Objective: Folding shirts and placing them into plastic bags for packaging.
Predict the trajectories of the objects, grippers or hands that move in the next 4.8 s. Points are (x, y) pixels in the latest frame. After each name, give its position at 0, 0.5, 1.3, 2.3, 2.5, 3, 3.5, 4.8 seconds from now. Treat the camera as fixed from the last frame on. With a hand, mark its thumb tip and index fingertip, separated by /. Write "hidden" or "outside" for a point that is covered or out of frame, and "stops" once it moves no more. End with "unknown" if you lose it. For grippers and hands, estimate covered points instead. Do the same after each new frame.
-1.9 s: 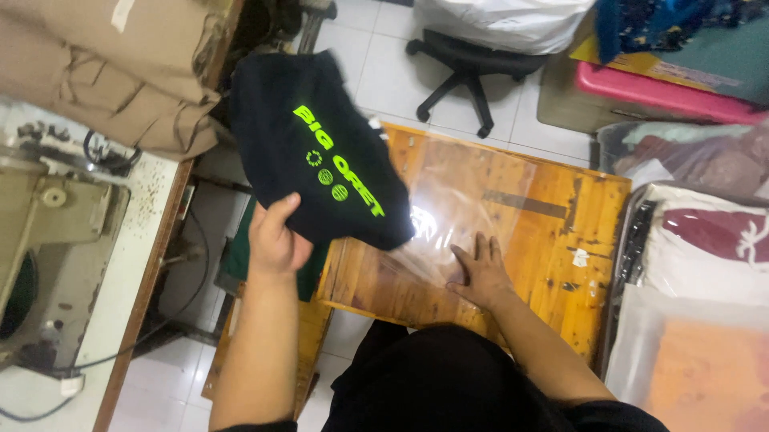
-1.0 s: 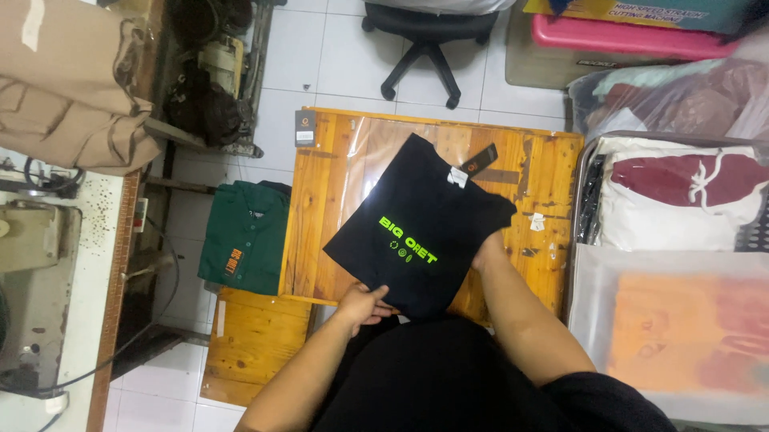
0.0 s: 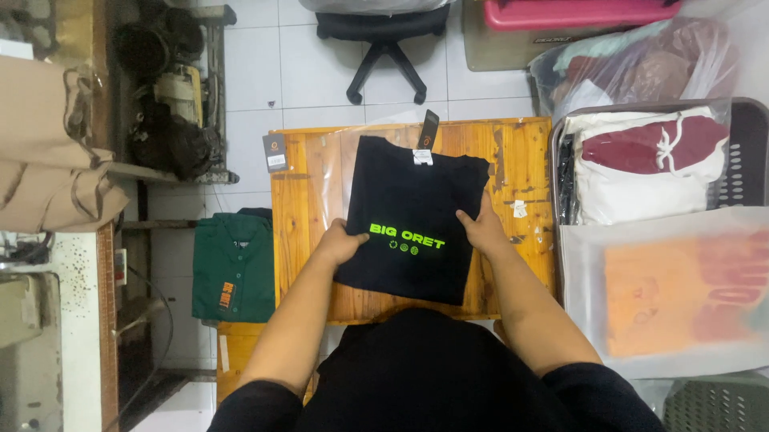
black T-shirt with green lettering: (412, 220) (420, 218) (430, 211) (456, 227) (464, 229) (467, 256) (488, 259) (459, 272)
clear plastic bag: (340, 174) (340, 174) (340, 174) (377, 202) (380, 207) (379, 210) (383, 213) (389, 189)
left hand: (368, 237)/(352, 230) (396, 232)/(375, 224) (434, 239)/(421, 191) (386, 267)/(389, 259) (389, 287)/(386, 262) (397, 274)/(395, 263) (405, 272)/(400, 261) (425, 243)/(425, 241)
right hand: (456, 210)/(473, 187) (456, 207)/(475, 182) (427, 197)/(443, 176) (471, 208)/(474, 183) (475, 212)/(476, 184) (481, 248)/(464, 222) (501, 254)/(489, 227) (462, 266)/(445, 238)

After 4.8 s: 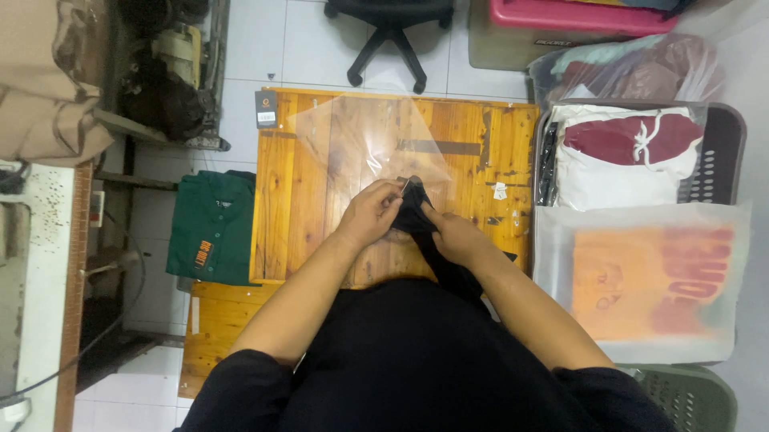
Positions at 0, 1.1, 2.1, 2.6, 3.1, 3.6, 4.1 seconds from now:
black T-shirt with green lettering: (433, 240) (402, 190) (398, 187) (392, 199) (393, 189) (407, 173) (412, 173)
clear plastic bag: (370, 142) (387, 84) (375, 130) (373, 140) (379, 134) (402, 137) (410, 138)
left hand: (400, 200)/(401, 198) (362, 133)/(394, 127) (375, 158)/(409, 174) (359, 169)/(391, 175) (375, 155)/(381, 152) (398, 185)/(392, 168) (373, 182)/(400, 190)
right hand: (436, 234)/(423, 206) (415, 199)/(426, 162) (404, 200)/(411, 163) (391, 212)/(418, 193) (404, 209)/(419, 181) (422, 188)/(423, 158) (402, 218)/(430, 195)

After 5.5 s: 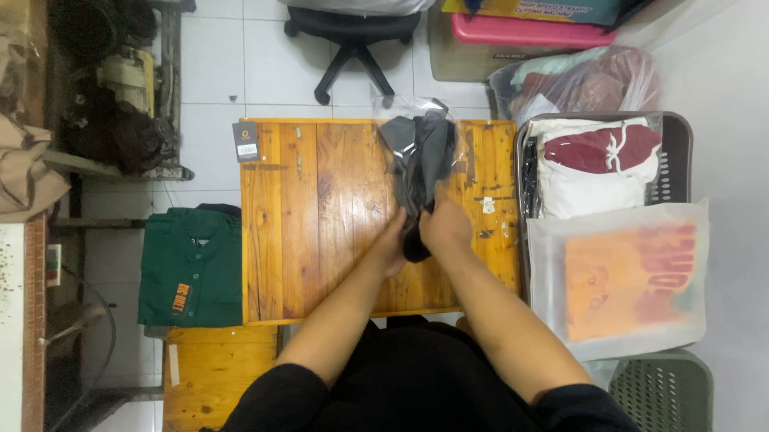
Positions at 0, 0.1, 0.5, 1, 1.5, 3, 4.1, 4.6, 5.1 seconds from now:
black T-shirt with green lettering: (418, 180) (419, 183) (422, 187) (425, 195) (419, 198) (416, 200) (417, 214) (421, 212) (431, 205)
clear plastic bag: (418, 158) (418, 161) (418, 166) (423, 169) (416, 171) (410, 169) (412, 189) (416, 187) (425, 177)
left hand: (405, 205)/(415, 201) (415, 218)/(398, 205) (441, 247)/(399, 216) (409, 239)/(378, 213) (374, 240)/(364, 222) (428, 237)/(433, 226) (379, 190)/(372, 192) (472, 219)/(477, 199) (436, 192)/(447, 170)
right hand: (425, 213)/(439, 188) (417, 222)/(440, 194) (431, 260)/(444, 216) (458, 250)/(464, 230) (456, 243)/(475, 237) (371, 180)/(399, 165) (412, 199)/(432, 176) (446, 200)/(460, 176) (457, 190)/(479, 166)

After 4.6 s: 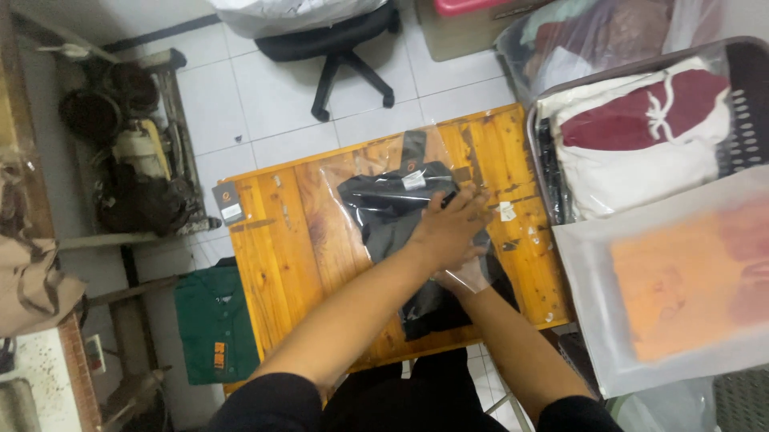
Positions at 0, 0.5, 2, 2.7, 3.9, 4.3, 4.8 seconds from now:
black T-shirt with green lettering: (423, 246) (432, 238) (414, 227) (424, 241) (422, 247) (409, 268) (386, 153)
clear plastic bag: (411, 218) (419, 206) (405, 204) (417, 224) (415, 233) (401, 254) (384, 146)
left hand: (482, 248)/(485, 221) (432, 225)/(444, 192) (366, 214)/(363, 222) (395, 271)/(382, 277) (359, 239)/(362, 247) (356, 275)/(358, 268) (278, 151)/(279, 145)
right hand: (452, 224)/(461, 194) (462, 210)/(482, 179) (405, 205)/(438, 173) (470, 315)/(460, 307) (480, 225)/(488, 225) (468, 243)/(482, 237) (469, 99)/(486, 103)

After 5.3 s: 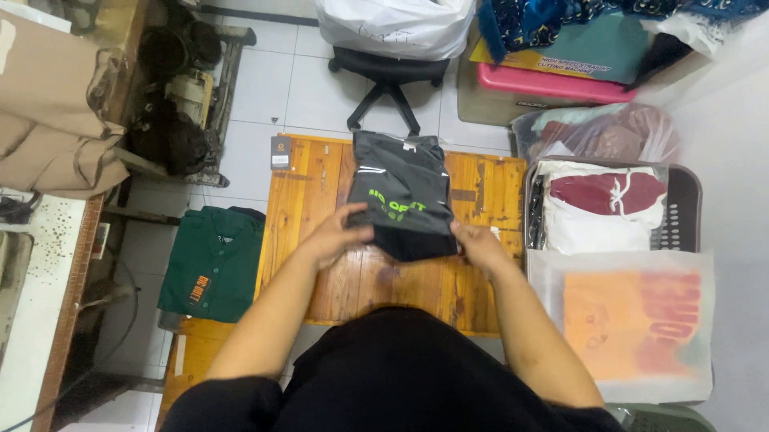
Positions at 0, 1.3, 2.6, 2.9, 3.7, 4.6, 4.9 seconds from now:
black T-shirt with green lettering: (402, 196) (430, 154) (404, 174) (397, 202) (400, 214) (398, 215) (402, 204)
clear plastic bag: (402, 187) (430, 156) (404, 172) (397, 202) (400, 214) (398, 215) (402, 204)
left hand: (372, 227)/(365, 203) (367, 132)/(370, 125) (350, 208)/(360, 194) (344, 257)/(357, 243) (420, 215)/(412, 182) (366, 216)/(355, 214) (374, 196)/(369, 195)
right hand: (451, 223)/(454, 239) (498, 152)/(490, 144) (465, 203)/(458, 195) (444, 262)/(439, 256) (433, 182)/(462, 173) (427, 211)/(438, 212) (434, 205)/(438, 197)

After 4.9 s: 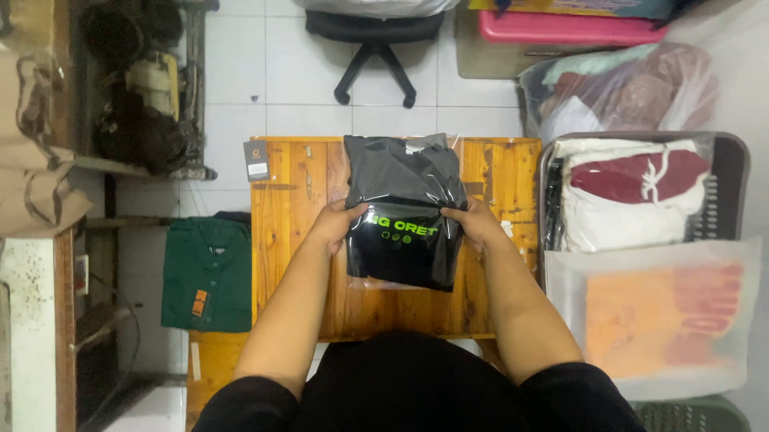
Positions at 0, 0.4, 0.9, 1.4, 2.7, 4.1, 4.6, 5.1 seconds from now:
black T-shirt with green lettering: (402, 212) (396, 239) (539, 287) (615, 424) (582, 399) stops
clear plastic bag: (402, 212) (396, 239) (539, 287) (618, 424) (582, 399) stops
left hand: (369, 206)/(365, 202) (371, 224)/(360, 220) (553, 298)/(551, 286) (674, 427)/(666, 414) (594, 427)/(605, 417) outside/(573, 419) outside/(563, 415) outside
right hand: (439, 214)/(443, 202) (443, 250)/(458, 239) (628, 387)/(646, 364) outside outside outside outside outside

